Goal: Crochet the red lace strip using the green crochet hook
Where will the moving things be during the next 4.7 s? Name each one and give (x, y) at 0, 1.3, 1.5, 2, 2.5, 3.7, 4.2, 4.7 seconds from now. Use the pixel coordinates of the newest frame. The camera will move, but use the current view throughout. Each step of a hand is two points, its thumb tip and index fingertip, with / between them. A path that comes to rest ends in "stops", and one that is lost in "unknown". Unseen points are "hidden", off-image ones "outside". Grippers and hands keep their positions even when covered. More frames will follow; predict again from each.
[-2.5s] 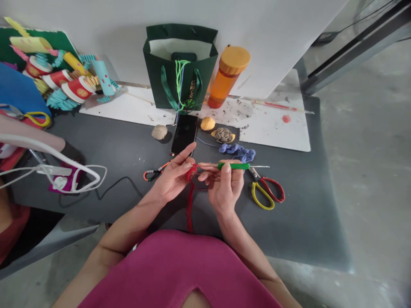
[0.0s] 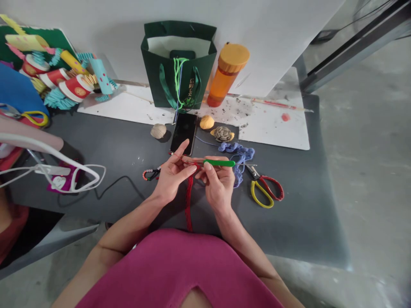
green crochet hook: (220, 163) (231, 163) (231, 163) (230, 162) (217, 165) (224, 163) (245, 153) (258, 148)
red crocheted lace strip: (188, 202) (188, 201) (188, 201) (188, 200) (188, 202) (190, 199) (207, 195) (221, 195)
left hand: (196, 167)/(189, 140) (195, 165)/(188, 139) (194, 165)/(188, 139) (194, 164)/(189, 140) (196, 165)/(187, 140) (176, 146)/(176, 137) (202, 165)/(208, 161) (223, 205)/(228, 180)
right hand: (205, 161)/(206, 161) (218, 159)/(217, 161) (218, 159)/(217, 162) (218, 158)/(217, 162) (203, 162)/(203, 164) (212, 162)/(213, 161) (244, 154)/(245, 154) (260, 149)/(262, 152)

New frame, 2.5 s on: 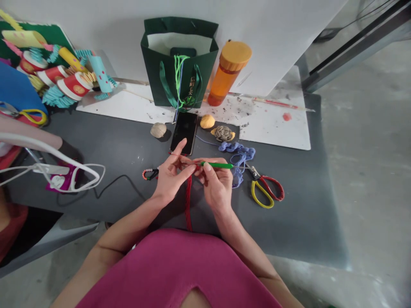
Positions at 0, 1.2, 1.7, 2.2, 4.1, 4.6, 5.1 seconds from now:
green crochet hook: (218, 165) (225, 163) (246, 153) (259, 148) (249, 157) (250, 164) (234, 179)
red crocheted lace strip: (188, 202) (190, 199) (208, 195) (221, 195) (184, 195) (186, 201) (188, 200)
left hand: (196, 165)/(188, 140) (176, 145)/(176, 136) (202, 165)/(209, 161) (223, 206)/(228, 180) unknown
right hand: (204, 162)/(203, 164) (212, 162)/(214, 161) (245, 154)/(246, 155) (262, 149)/(263, 152) (250, 160)/(252, 159) (241, 162)/(243, 159) (224, 184)/(222, 178)

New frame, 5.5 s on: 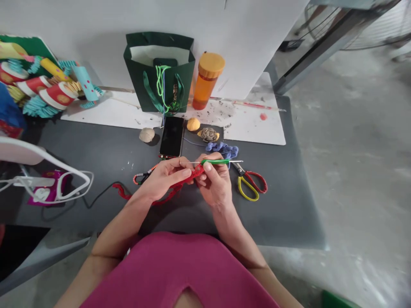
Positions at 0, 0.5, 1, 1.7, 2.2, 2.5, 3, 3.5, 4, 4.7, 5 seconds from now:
green crochet hook: (216, 162) (210, 163) (208, 165) (204, 168) (208, 163) (209, 164) (208, 167) (205, 166) (212, 159) (215, 156) (212, 174)
red crocheted lace strip: (178, 186) (173, 186) (172, 189) (168, 192) (169, 183) (184, 159) (190, 170) (181, 181) (177, 180) (176, 180) (178, 177)
left hand: (196, 171)/(191, 176) (189, 168)/(189, 177) (192, 174)/(190, 183) (182, 158)/(177, 167) (122, 136)/(142, 156) (187, 170)/(187, 164) (193, 168)/(179, 138) (190, 169)/(171, 138) (185, 168)/(173, 139) (185, 168)/(183, 142) (185, 166)/(174, 140)
right hand: (204, 163)/(205, 163) (196, 164)/(199, 165) (193, 166)/(196, 167) (189, 170)/(194, 170) (197, 164)/(201, 165) (196, 164)/(201, 164) (193, 165)/(196, 166) (191, 164)/(193, 165) (200, 160)/(200, 162) (204, 157)/(203, 161) (196, 168)/(197, 170)

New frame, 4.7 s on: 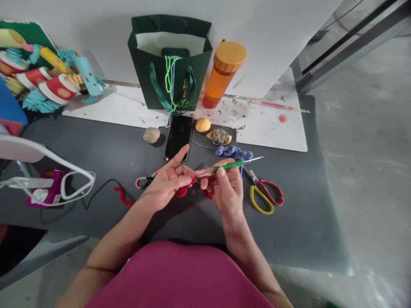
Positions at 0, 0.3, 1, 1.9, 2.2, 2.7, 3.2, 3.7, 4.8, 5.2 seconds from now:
green crochet hook: (229, 166) (226, 188) (228, 191) (230, 170) (226, 176) (224, 174) (225, 174) (226, 173) (231, 180) (232, 172)
red crocheted lace strip: (182, 191) (185, 188) (172, 195) (185, 193) (187, 191) (191, 180) (192, 177) (192, 176) (187, 189) (184, 194)
left hand: (194, 178)/(190, 145) (194, 175)/(180, 142) (194, 174)/(175, 140) (195, 181)/(197, 154) (195, 179)/(190, 146) (196, 179)/(184, 143) (194, 178)/(184, 143) (195, 178)/(184, 143) (196, 179)/(193, 151) (194, 182)/(199, 158)
right hand: (217, 168)/(214, 170) (206, 180)/(207, 181) (206, 183)/(202, 182) (217, 169)/(213, 172) (209, 174)/(209, 175) (209, 171)/(208, 173) (211, 170)/(210, 172) (211, 170)/(210, 171) (213, 177)/(214, 175) (221, 170)/(216, 173)

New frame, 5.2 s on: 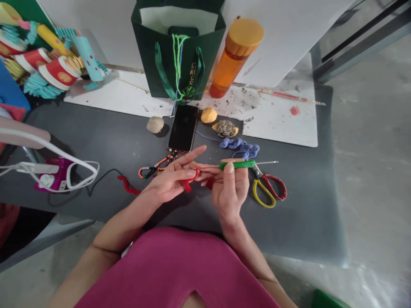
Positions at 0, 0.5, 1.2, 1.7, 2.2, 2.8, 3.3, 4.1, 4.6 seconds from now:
green crochet hook: (238, 164) (229, 164) (239, 162) (220, 181) (240, 162) (222, 184) (239, 172) (222, 165) (225, 164)
red crocheted lace strip: (187, 184) (193, 185) (195, 177) (178, 173) (192, 177) (195, 177) (195, 176) (186, 173) (192, 170)
left hand: (198, 173)/(203, 149) (202, 178)/(207, 151) (201, 169)/(201, 147) (200, 168)/(194, 143) (199, 167)/(199, 146) (201, 169)/(198, 145) (200, 170)/(197, 142) (202, 170)/(191, 137) (206, 175)/(200, 136)
right hand: (227, 162)/(221, 164) (217, 164)/(212, 166) (226, 162)/(222, 163) (203, 171)/(198, 171) (227, 162)/(221, 163) (203, 171)/(201, 170) (221, 168)/(219, 167) (211, 162)/(208, 165) (208, 162)/(208, 161)

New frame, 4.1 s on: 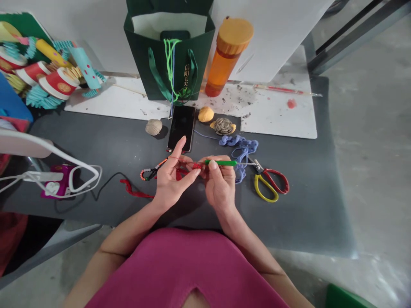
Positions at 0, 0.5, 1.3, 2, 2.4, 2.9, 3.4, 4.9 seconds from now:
green crochet hook: (222, 163) (224, 161) (231, 159) (223, 159) (225, 161) (227, 163) stops
red crocheted lace strip: (186, 172) (192, 169) (197, 165) (197, 170) (201, 169) (198, 168) (205, 173) (201, 173)
left hand: (202, 168)/(189, 137) (206, 173)/(198, 136) (210, 164)/(198, 134) (202, 164)/(194, 138) (204, 168)/(197, 140) (203, 167)/(189, 134) (204, 168)/(203, 145) (206, 173)/(207, 151)
right hand: (210, 160)/(208, 163) (207, 160)/(207, 159) (214, 157)/(211, 159) (207, 160)/(207, 160) (210, 159)/(212, 162) (209, 162)/(211, 163) (211, 160)/(216, 164) (215, 162)/(217, 164)

